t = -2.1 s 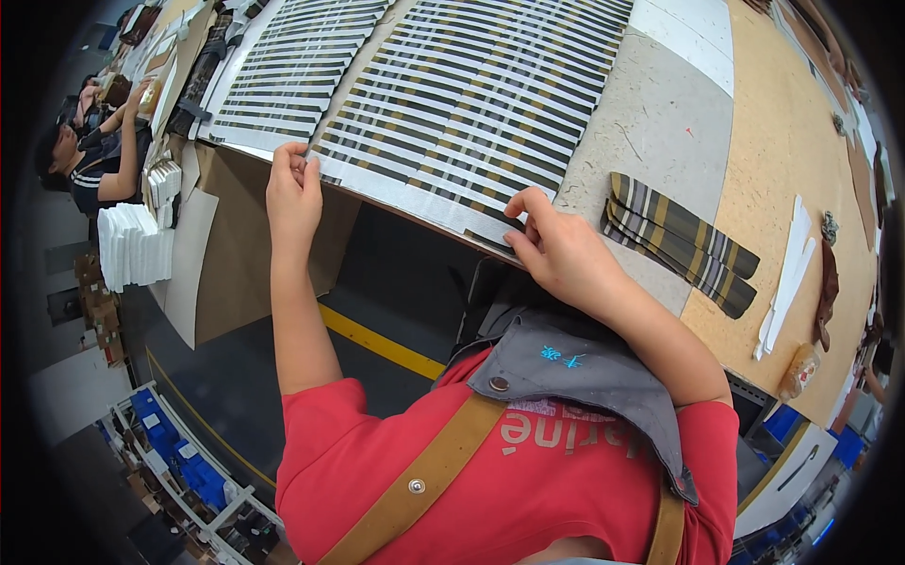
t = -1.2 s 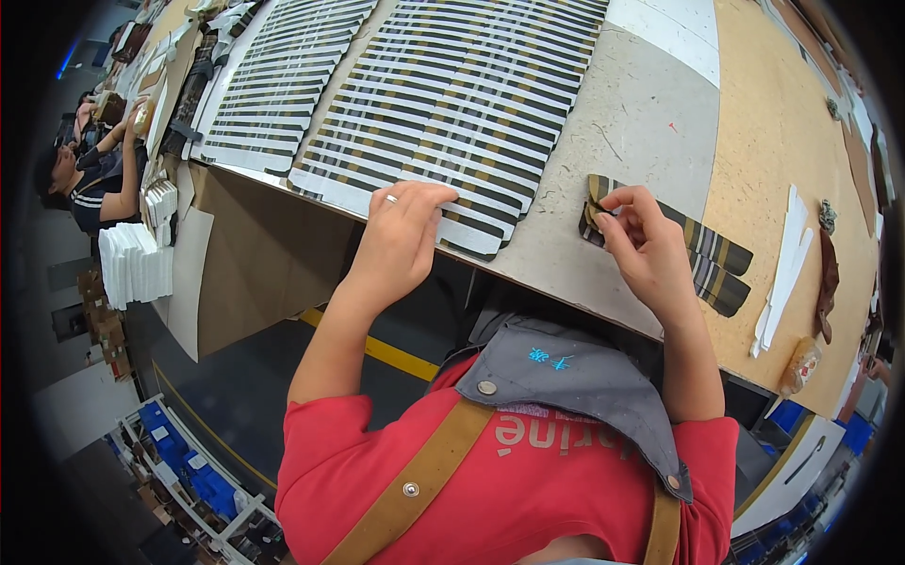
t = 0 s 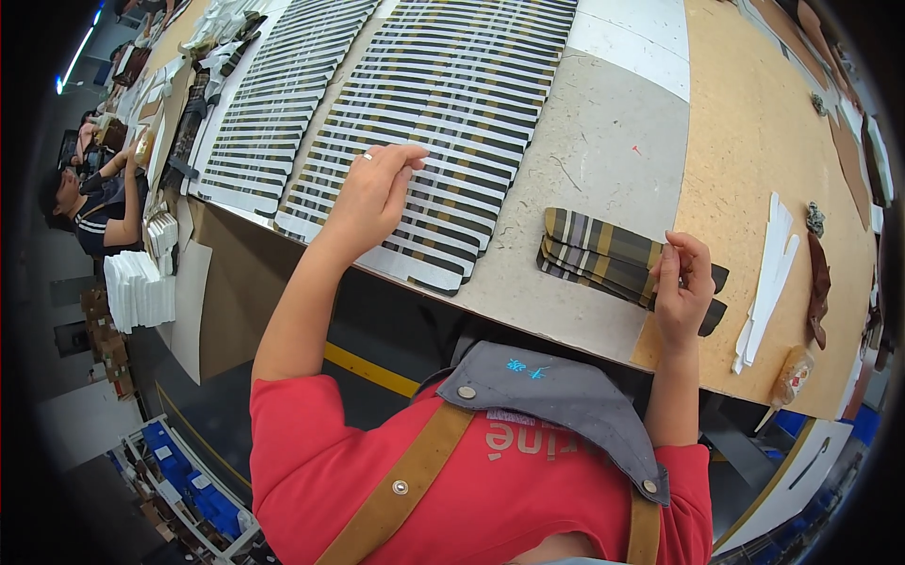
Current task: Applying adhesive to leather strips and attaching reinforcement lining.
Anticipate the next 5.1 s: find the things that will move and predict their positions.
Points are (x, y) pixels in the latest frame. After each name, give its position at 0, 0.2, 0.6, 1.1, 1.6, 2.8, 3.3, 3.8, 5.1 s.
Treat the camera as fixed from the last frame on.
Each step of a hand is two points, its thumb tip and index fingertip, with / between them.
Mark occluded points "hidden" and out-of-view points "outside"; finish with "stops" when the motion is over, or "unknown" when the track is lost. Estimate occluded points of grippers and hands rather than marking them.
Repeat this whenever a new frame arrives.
left hand: (407, 171)/(422, 157) (411, 159)/(430, 143) (418, 139)/(437, 126) (432, 111)/(447, 99) (438, 96)/(453, 83) (461, 62)/(475, 56) (468, 45)/(481, 40) (478, 33)/(488, 29) (488, 1)/outside
right hand: (665, 249)/(668, 237) (665, 251)/(668, 239) (665, 252)/(667, 241) (664, 254)/(668, 243) (661, 258)/(662, 247) (650, 266)/(653, 254) stops

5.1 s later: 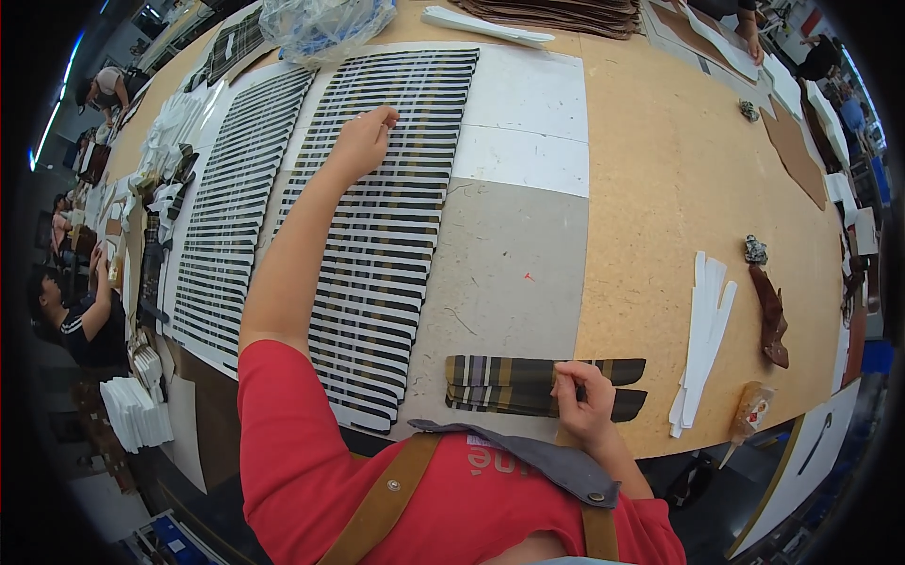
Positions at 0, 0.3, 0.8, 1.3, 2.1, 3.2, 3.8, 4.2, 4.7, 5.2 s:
plaid strip with white lining: (339, 414) (339, 414) (339, 414) (339, 414) (339, 414) (339, 414) (339, 414) (327, 414) (322, 413) (490, 205)

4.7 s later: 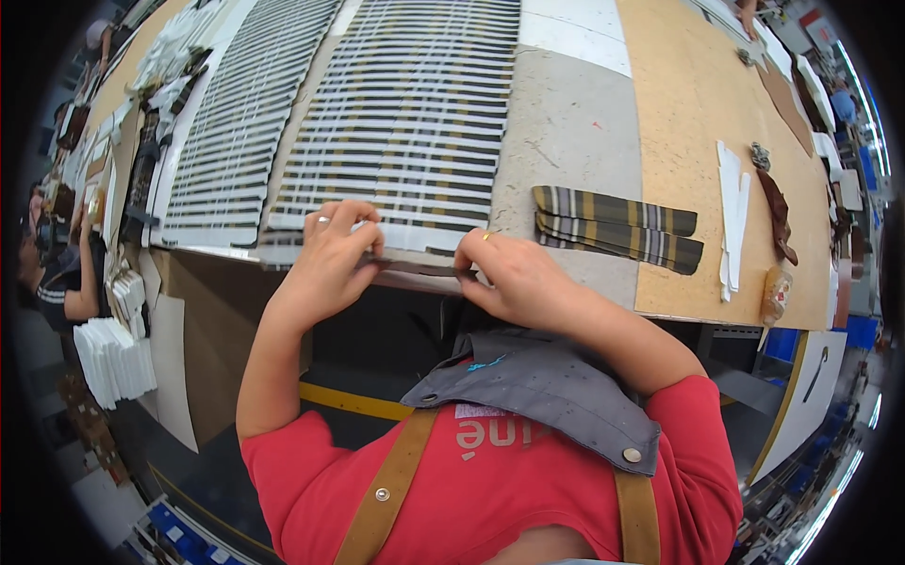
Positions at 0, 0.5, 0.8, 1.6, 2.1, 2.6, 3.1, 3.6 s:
plaid strip with white lining: (385, 260) (575, 46) (597, 3) stops
left hand: (372, 262)/(373, 246) (469, 39)/(467, 31) outside outside outside outside outside outside
right hand: (465, 283)/(470, 267) (670, 80)/(673, 80) (659, 22)/(659, 22) (652, 19)/(659, 18) stops

